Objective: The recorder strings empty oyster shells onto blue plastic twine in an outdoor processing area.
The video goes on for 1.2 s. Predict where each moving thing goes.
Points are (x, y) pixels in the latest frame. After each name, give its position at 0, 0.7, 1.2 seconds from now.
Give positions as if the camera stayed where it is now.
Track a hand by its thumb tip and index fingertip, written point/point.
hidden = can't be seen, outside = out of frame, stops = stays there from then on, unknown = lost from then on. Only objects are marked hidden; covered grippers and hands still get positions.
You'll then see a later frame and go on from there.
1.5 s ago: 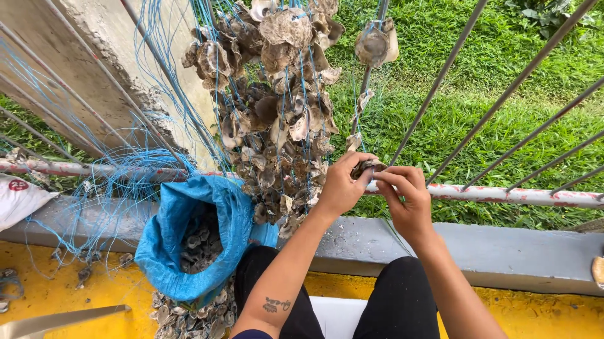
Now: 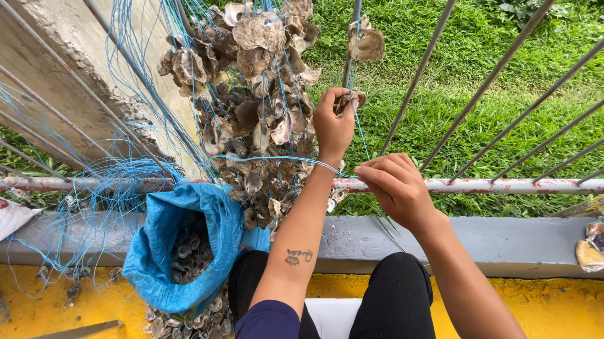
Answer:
blue twine strand: (362, 155) (368, 108) (365, 110)
left hand: (353, 99)/(348, 95) (358, 110)/(354, 104) (360, 110)/(357, 98)
right hand: (364, 179)/(359, 170) (376, 103)/(375, 98) (369, 89)/(367, 83)

